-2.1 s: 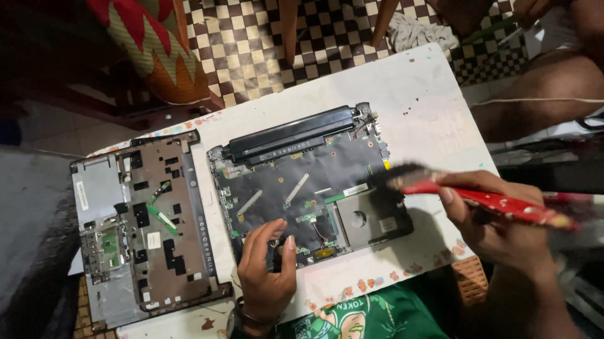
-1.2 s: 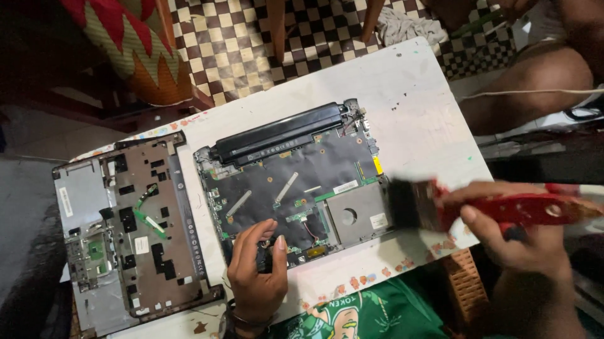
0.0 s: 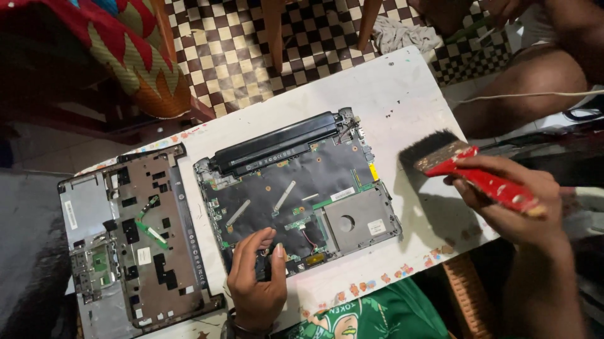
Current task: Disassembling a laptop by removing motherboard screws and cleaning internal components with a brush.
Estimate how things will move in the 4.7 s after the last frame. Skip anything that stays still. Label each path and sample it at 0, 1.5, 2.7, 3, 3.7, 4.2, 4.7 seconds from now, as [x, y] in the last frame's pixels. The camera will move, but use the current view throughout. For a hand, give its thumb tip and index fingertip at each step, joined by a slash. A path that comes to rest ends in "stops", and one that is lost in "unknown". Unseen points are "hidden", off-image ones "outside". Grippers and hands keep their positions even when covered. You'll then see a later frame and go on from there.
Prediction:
red-handled paintbrush: [467, 169] [444, 198] [439, 199] stops
red-handled screwdriver: hidden [457, 208] [353, 248] [378, 235] [463, 150] [379, 146] [381, 146]
right hand: [457, 186]/[463, 164] [455, 226]/[465, 192] [358, 257]/[350, 230] [374, 243]/[361, 226] [454, 139]/[444, 152] [361, 150]/[380, 161] [366, 152]/[389, 158]

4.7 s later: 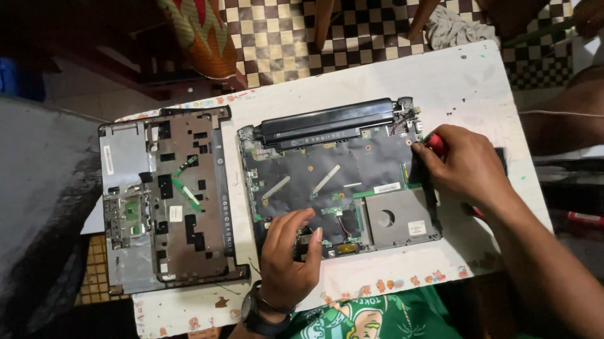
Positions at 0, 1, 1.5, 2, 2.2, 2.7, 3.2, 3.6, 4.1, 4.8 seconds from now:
red-handled paintbrush: [481, 205] [489, 194] [355, 235] [342, 199] [333, 178] [291, 167] [278, 183] [270, 171] [314, 259] [363, 233]
red-handled screwdriver: [434, 144] [508, 212] hidden hidden hidden hidden hidden hidden hidden hidden
left hand: [317, 231]/[311, 213] [316, 246]/[310, 219] [309, 273]/[300, 248] [301, 283]/[294, 261] [299, 282]/[293, 261] [300, 282]/[293, 263] [298, 281]/[292, 263] [298, 282]/[290, 264] [275, 308]/[264, 281] [277, 289]/[277, 260]
right hand: [416, 147]/[440, 158] [490, 225]/[515, 198] [384, 274]/[361, 243] [380, 220]/[343, 200] [380, 203]/[337, 180] [331, 190]/[296, 163] [325, 192]/[296, 182] [317, 181]/[286, 170] [359, 273]/[323, 267] [403, 268]/[361, 239]

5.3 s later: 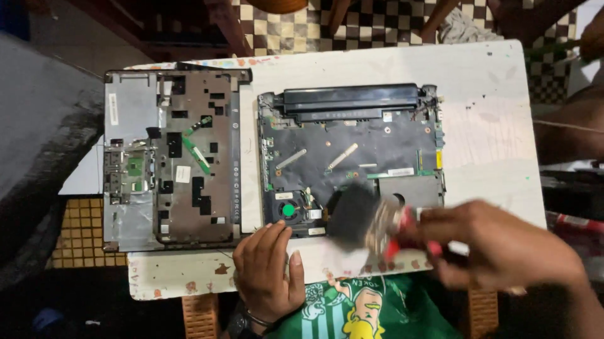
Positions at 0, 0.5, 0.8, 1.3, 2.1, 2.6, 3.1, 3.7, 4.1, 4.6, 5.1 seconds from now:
red-handled paintbrush: [396, 231] [422, 263] [426, 257] [442, 231] [506, 184] [494, 195] [510, 141] stops
red-handled screwdriver: [434, 249] [461, 275] [464, 271] [462, 251] [505, 203] [502, 211] [452, 113] [387, 84] [381, 86] [370, 97] [366, 100]
right hand: [438, 263]/[394, 242] [454, 288]/[411, 274] [453, 284]/[414, 274] [453, 260]/[423, 251] [491, 217]/[493, 184] [479, 227]/[484, 192] [432, 124]/[437, 114] [373, 89]/[380, 83] [368, 94]/[373, 84] [363, 113]/[359, 74] [353, 89]/[369, 83]

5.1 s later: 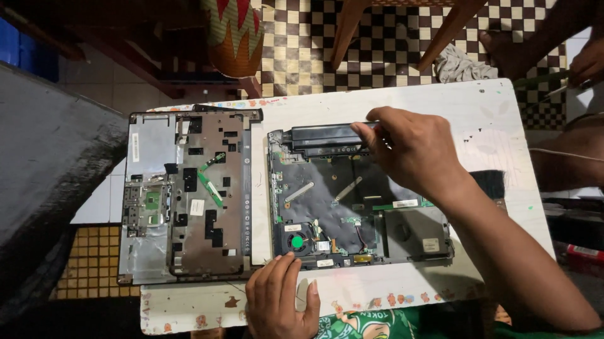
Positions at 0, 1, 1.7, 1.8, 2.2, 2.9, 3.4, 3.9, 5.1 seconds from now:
right hand: [357, 130]/[372, 124] [368, 142]/[361, 126] [361, 135]/[354, 123] [346, 131]/[361, 132] [357, 126]/[374, 124] [359, 131]/[374, 126] [367, 153]/[363, 124] [368, 144]/[371, 133] [362, 144]/[379, 137]

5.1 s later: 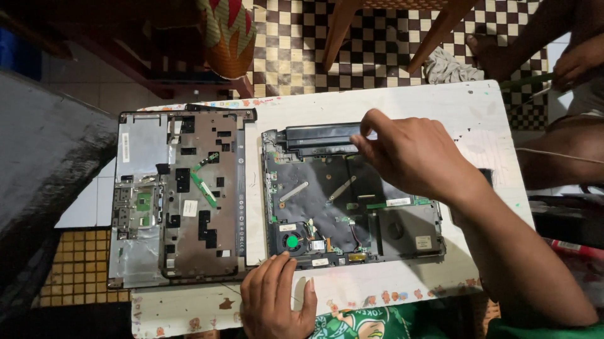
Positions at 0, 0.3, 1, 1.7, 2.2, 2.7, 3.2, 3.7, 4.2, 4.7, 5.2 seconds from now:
red-handled screwdriver: [368, 139] [397, 127] [462, 158] [514, 155] [519, 156] [518, 152] [525, 154] [572, 192] [501, 194] [391, 155] [298, 147]
left hand: [309, 281]/[295, 262] [310, 280]/[295, 261] [316, 289]/[304, 263] [451, 128]/[458, 134] [438, 125]/[440, 135] [433, 125]/[441, 133] [430, 111]/[442, 118] [335, 201]/[327, 170] [299, 211]/[291, 185] [269, 175]/[263, 169] [268, 181]/[263, 179]
right hand: [356, 143]/[372, 136] [397, 141]/[389, 117] [470, 162]/[455, 151] [520, 154]/[513, 152] [524, 156]/[520, 153] [524, 154]/[518, 150] [523, 150]/[532, 148] [566, 174]/[547, 181] [489, 202]/[485, 186] [379, 162]/[383, 148] [290, 151]/[291, 140]

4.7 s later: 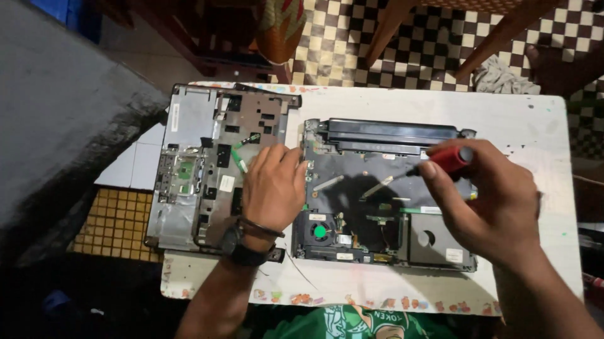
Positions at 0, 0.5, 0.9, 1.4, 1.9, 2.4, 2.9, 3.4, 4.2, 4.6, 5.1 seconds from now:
red-handled screwdriver: [439, 163] [342, 141] [384, 152] [499, 225] [497, 226] [485, 224] [512, 156] [496, 147] [499, 145] [499, 144] [494, 139]
left hand: [304, 165]/[299, 158] [303, 171]/[297, 168] [305, 173]/[300, 163] [351, 196]/[346, 170] stops
right hand: [425, 168]/[431, 155] [334, 144]/[335, 133] [369, 154]/[373, 149] [484, 228]/[498, 242] [485, 226]/[504, 244] [474, 231]/[475, 224] [497, 164]/[497, 148] [490, 155]/[485, 141] [486, 154]/[480, 147] [491, 154]/[481, 144] [492, 153]/[478, 138]

